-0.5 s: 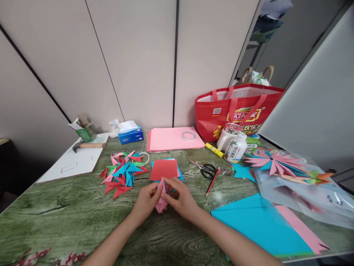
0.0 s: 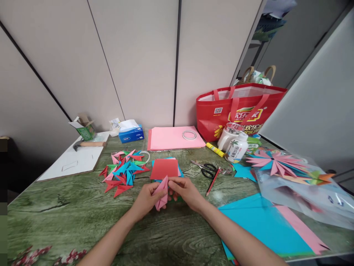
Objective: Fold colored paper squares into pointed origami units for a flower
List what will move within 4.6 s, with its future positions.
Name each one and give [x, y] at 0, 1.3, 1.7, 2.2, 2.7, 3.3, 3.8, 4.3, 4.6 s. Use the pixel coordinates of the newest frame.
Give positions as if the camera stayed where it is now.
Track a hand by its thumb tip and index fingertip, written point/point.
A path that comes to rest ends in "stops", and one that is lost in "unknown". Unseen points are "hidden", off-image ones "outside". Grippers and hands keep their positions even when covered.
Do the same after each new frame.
pink folded paper unit: [162, 194] [165, 198] [167, 191] [166, 190] [166, 193] [169, 196] [171, 200] [173, 206] [175, 207]
left hand: [169, 191]/[168, 197] [173, 197]/[171, 202] [169, 189]/[170, 198] [167, 190]/[170, 194] [170, 194]/[172, 195] [175, 198]/[175, 199] [178, 200]/[177, 207] [179, 204]/[179, 211] [181, 206]/[176, 216]
right hand: [168, 184]/[163, 186] [170, 181]/[173, 188] [169, 184]/[174, 182] [169, 191]/[168, 179] [168, 192]/[166, 183] [169, 183]/[170, 190] [171, 183]/[173, 192] stops

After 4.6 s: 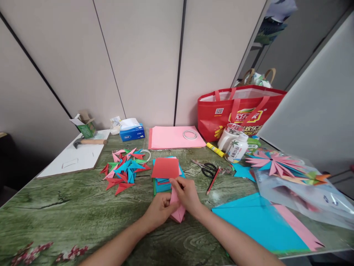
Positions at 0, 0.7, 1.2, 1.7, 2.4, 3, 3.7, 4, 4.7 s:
pink folded paper unit: [177, 205] [166, 188] [162, 184] [167, 185] [167, 184] [167, 186] [168, 186] [167, 186] [167, 190]
left hand: [183, 204]/[178, 213] [170, 187]/[172, 189] [167, 183]/[170, 185] [166, 183]/[165, 185] [168, 185]/[166, 189] [166, 186]/[164, 183] [167, 186]/[164, 186] stops
right hand: [172, 179]/[175, 191] [171, 180]/[169, 184] [170, 184]/[166, 187] [174, 184]/[171, 186] [172, 184]/[175, 179] [170, 185]/[169, 182] [170, 184]/[168, 183] [170, 184]/[168, 182] [171, 185]/[169, 187]

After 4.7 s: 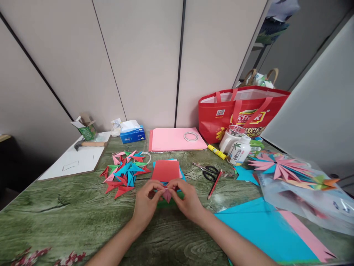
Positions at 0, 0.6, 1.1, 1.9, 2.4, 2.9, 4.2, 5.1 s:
pink folded paper unit: [167, 194] [169, 196] [168, 195] [167, 190] [168, 184] [167, 187] [164, 194] [164, 188]
left hand: [165, 190]/[165, 193] [167, 191]/[166, 196] [165, 192]/[168, 193] [162, 192]/[166, 193] [165, 191]/[162, 184] [170, 191]/[169, 194] [164, 190]/[165, 191] [167, 190]/[167, 192]
right hand: [171, 190]/[169, 192] [168, 192]/[168, 191] [168, 194]/[170, 190] [170, 191]/[171, 189] [172, 187]/[175, 186] [171, 190]/[171, 187] [171, 186]/[170, 193] [171, 186]/[172, 192]

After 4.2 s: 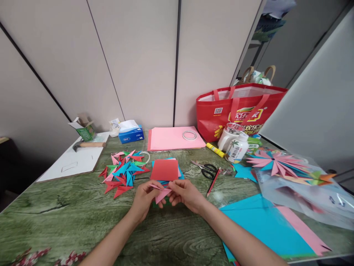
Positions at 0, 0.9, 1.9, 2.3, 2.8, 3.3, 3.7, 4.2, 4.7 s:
pink folded paper unit: [162, 193] [162, 187] [163, 190] [161, 190] [162, 186] [166, 187] stops
left hand: [163, 189]/[163, 189] [166, 189]/[165, 191] [167, 187]/[165, 193] [165, 187]/[163, 192] [164, 186]/[165, 188] [169, 189]/[169, 194] [163, 184]/[167, 193] [167, 188]/[167, 197] [168, 190]/[169, 198]

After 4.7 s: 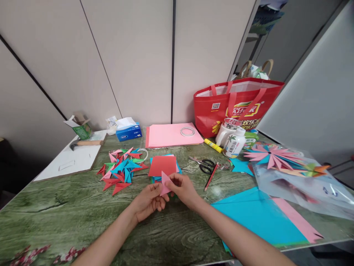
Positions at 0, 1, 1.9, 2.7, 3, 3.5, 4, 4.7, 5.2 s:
left hand: [165, 185]/[166, 193] [167, 186]/[167, 193] [165, 190]/[167, 197] [165, 184]/[164, 190] [164, 183]/[163, 188] [164, 184]/[164, 184] [161, 184]/[164, 184] [164, 188]/[165, 186] [160, 183]/[162, 185]
right hand: [165, 183]/[168, 187] [167, 179]/[168, 184] [165, 187]/[162, 190] [166, 183]/[166, 183] [164, 187]/[164, 180] [165, 183]/[166, 180] stops

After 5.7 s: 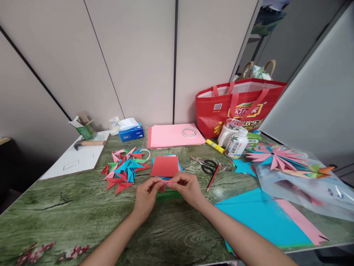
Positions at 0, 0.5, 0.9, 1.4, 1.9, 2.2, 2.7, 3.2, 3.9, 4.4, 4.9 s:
pink folded paper unit: [166, 183] [167, 183] [166, 184] [165, 180] [166, 179] [167, 180] [169, 182] [168, 184] [165, 194] [160, 184] [157, 180]
black-handled scissors: [206, 166] [206, 166] [206, 166] [206, 166] [206, 166] [206, 166] [206, 166] [206, 166] [206, 166] [200, 164] [175, 176]
left hand: [163, 183]/[165, 184] [165, 185]/[166, 186] [165, 186]/[168, 186] [160, 182]/[161, 181] [161, 183]/[166, 179] [163, 184]/[168, 181] [165, 185]/[170, 183] [167, 186]/[171, 189] [167, 191]/[168, 194] [161, 182]/[160, 174] [157, 178]/[157, 176]
right hand: [168, 184]/[170, 186] [166, 188]/[167, 186] [167, 187]/[169, 187] [170, 181]/[173, 179] [172, 178]/[173, 177] [173, 178]/[174, 178] [169, 185]/[171, 180] [169, 187]/[172, 188] [176, 177]/[173, 174] [208, 167]/[205, 164] [174, 180]/[170, 165]

